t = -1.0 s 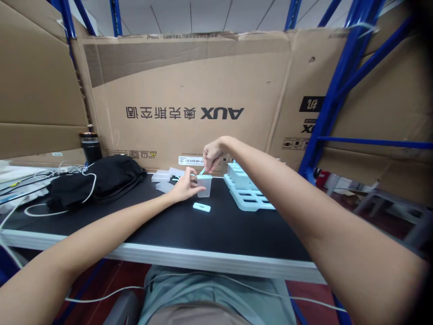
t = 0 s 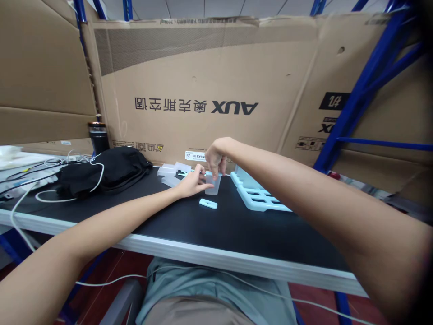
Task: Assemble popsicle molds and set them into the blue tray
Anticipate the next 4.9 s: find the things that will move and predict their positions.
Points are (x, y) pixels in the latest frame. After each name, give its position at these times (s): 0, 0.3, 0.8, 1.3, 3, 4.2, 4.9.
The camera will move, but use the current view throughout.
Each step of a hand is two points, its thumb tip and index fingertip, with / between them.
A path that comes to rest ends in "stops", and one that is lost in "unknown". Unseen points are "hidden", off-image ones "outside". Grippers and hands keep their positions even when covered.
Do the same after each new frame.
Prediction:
translucent popsicle mold with blue lid: (213, 185) (246, 177) (278, 187) (275, 187) (277, 187) stops
translucent popsicle mold cup: (170, 181) (170, 181) (170, 181) (170, 181) (170, 181) (210, 188) (212, 177)
light blue slotted mold lid: (208, 204) (208, 204) (213, 203) (212, 203) (214, 198) (221, 184) (217, 175)
left hand: (214, 187)/(204, 176) (215, 193)/(214, 182) (213, 204)/(211, 199) (213, 203)/(211, 199) (215, 200)/(210, 197) (205, 195)/(207, 178) (216, 188)/(209, 170)
right hand: (205, 175)/(210, 168) (239, 164)/(249, 161) (276, 172)/(281, 167) (278, 177)/(274, 170) (273, 175)/(273, 168) (216, 182)/(216, 179) (219, 173)/(216, 174)

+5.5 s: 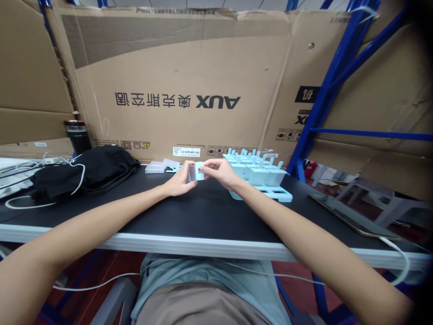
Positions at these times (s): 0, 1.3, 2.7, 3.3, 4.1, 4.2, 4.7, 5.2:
translucent popsicle mold cup: (192, 172) (162, 162) (188, 176) (189, 176) (244, 165) (249, 170) (240, 175) (240, 175)
light blue slotted mold lid: (200, 171) (164, 156) (188, 167) (189, 167) (243, 153) (247, 158) (240, 165) (240, 166)
light blue popsicle stick: hidden (172, 168) (190, 160) (188, 162) hidden hidden hidden hidden
left hand: (196, 183)/(197, 166) (166, 158)/(169, 158) (194, 181)/(188, 170) (194, 182)/(191, 170) (195, 186)/(193, 183) (194, 186)/(192, 182) (194, 185)/(194, 183) (191, 183)/(192, 182)
right hand: (200, 170)/(200, 170) (179, 175)/(176, 171) (193, 168)/(190, 164) (192, 169)/(188, 166) (238, 153)/(250, 148) (251, 163)/(253, 157) (254, 171)/(250, 162) (254, 172)/(248, 167)

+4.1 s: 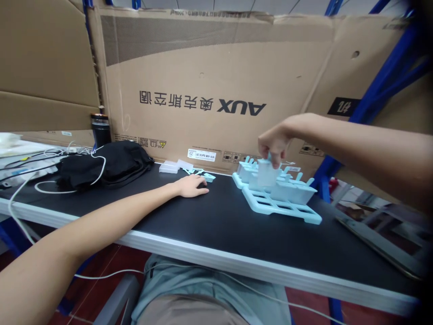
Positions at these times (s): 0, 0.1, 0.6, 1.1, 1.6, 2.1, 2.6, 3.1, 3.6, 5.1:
translucent popsicle mold cup: (267, 177) (272, 183) (260, 186) stops
light blue slotted mold lid: (268, 163) (272, 170) (261, 176) (262, 177) (264, 180) stops
translucent popsicle mold cup: (185, 165) (185, 165) (185, 165) (185, 165) (185, 165) (185, 165) (185, 165) (185, 165) (183, 167) (203, 185)
light blue slotted mold lid: hidden hidden hidden hidden hidden hidden (194, 182) (194, 182) (194, 182) (202, 191)
left hand: (209, 191)/(207, 188) (209, 191)/(206, 187) (209, 191)/(208, 188) (206, 188)/(205, 187) (202, 187)/(206, 187) (204, 188)/(205, 187) (195, 176)/(196, 176) (174, 164)/(170, 162) (174, 165)/(169, 164) (197, 193)/(192, 182)
right hand: (260, 163)/(275, 160) (275, 175)/(277, 169) (277, 185)/(273, 174) (277, 186)/(269, 179) (267, 181)/(264, 180) (253, 169)/(253, 165) (202, 178)/(200, 176) (197, 171)/(197, 164) (186, 170)/(186, 166) (205, 193)/(201, 187)

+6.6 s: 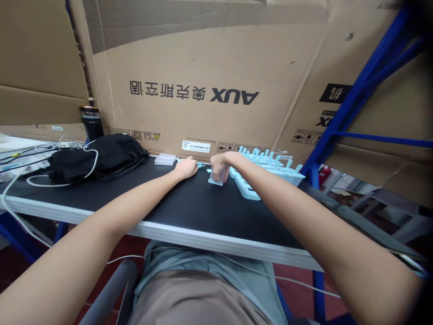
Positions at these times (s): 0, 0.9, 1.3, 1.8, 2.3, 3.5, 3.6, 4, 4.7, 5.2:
translucent popsicle mold cup: (216, 177) (216, 177) (217, 184) (217, 185) (206, 170) (206, 154) (205, 155) (233, 154) (300, 187) (296, 188)
light blue slotted mold lid: (215, 182) (216, 183) (216, 190) (215, 191) hidden (199, 150) (198, 151) (236, 141) (307, 177) (299, 179)
light blue popsicle stick: hidden hidden hidden (201, 164) (187, 149) (196, 151) (195, 151) (238, 132) (311, 171) (305, 172)
left hand: (196, 166)/(195, 168) (202, 171)/(202, 170) (200, 171)/(201, 170) (197, 171)/(199, 171) (188, 148)/(183, 150) (200, 149)/(198, 151) (200, 150)/(199, 151) (196, 143)/(200, 144) (204, 173)/(200, 176) (200, 168)/(198, 170)
right hand: (217, 185)/(217, 180) (217, 186)/(216, 180) (215, 194)/(214, 185) (215, 197)/(211, 187) (207, 176)/(205, 167) (207, 151)/(205, 150) (205, 153)/(204, 148) (239, 150)/(234, 142) (308, 183)/(302, 174) (289, 193)/(301, 177)

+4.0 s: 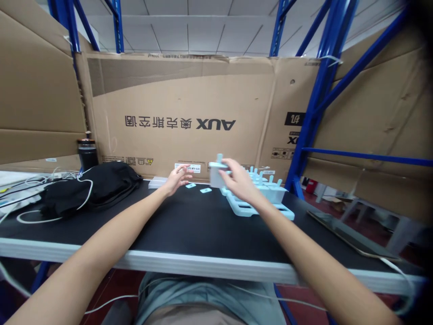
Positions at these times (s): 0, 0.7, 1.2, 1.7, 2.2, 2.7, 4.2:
translucent popsicle mold cup: (218, 177) (282, 202) stops
light blue slotted mold lid: (219, 165) (285, 192) (280, 194) stops
light blue popsicle stick: (219, 158) (287, 186) stops
translucent popsicle mold cup: hidden (160, 181) (160, 181) (163, 180) (165, 179) hidden (195, 189)
light blue slotted mold lid: (206, 190) (206, 190) (206, 190) (206, 190) (198, 195) (191, 199) (193, 200)
left hand: (186, 168)/(190, 168) (196, 195)/(192, 198) (192, 190)/(190, 192) (170, 186)/(162, 181) (170, 179)/(162, 175) unknown
right hand: (222, 173)/(218, 166) (287, 198)/(281, 189) (274, 208)/(283, 192) (260, 201)/(271, 182) (196, 195)/(199, 195) (193, 188)/(192, 187) (196, 193)/(194, 180)

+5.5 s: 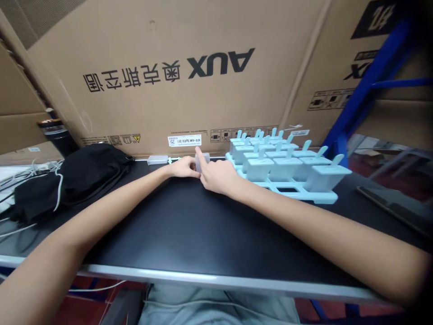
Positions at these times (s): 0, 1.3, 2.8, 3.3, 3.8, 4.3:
translucent popsicle mold cup: (199, 163) (207, 162) (214, 156) (206, 173) (206, 187) (203, 188)
light blue slotted mold lid: hidden hidden hidden (204, 183) (194, 184) (189, 185)
light blue popsicle stick: hidden (172, 148) (181, 161) (183, 172) (187, 174) (189, 172)
left hand: (199, 175)/(197, 172) (201, 180)/(201, 178) (175, 173)/(181, 172) (173, 175)/(186, 172) (178, 173)/(187, 173) (189, 176)/(190, 175)
right hand: (203, 174)/(198, 148) (201, 178)/(195, 156) (212, 171)/(208, 157) (219, 177)/(201, 178) (207, 195)/(203, 182) (203, 197)/(196, 175)

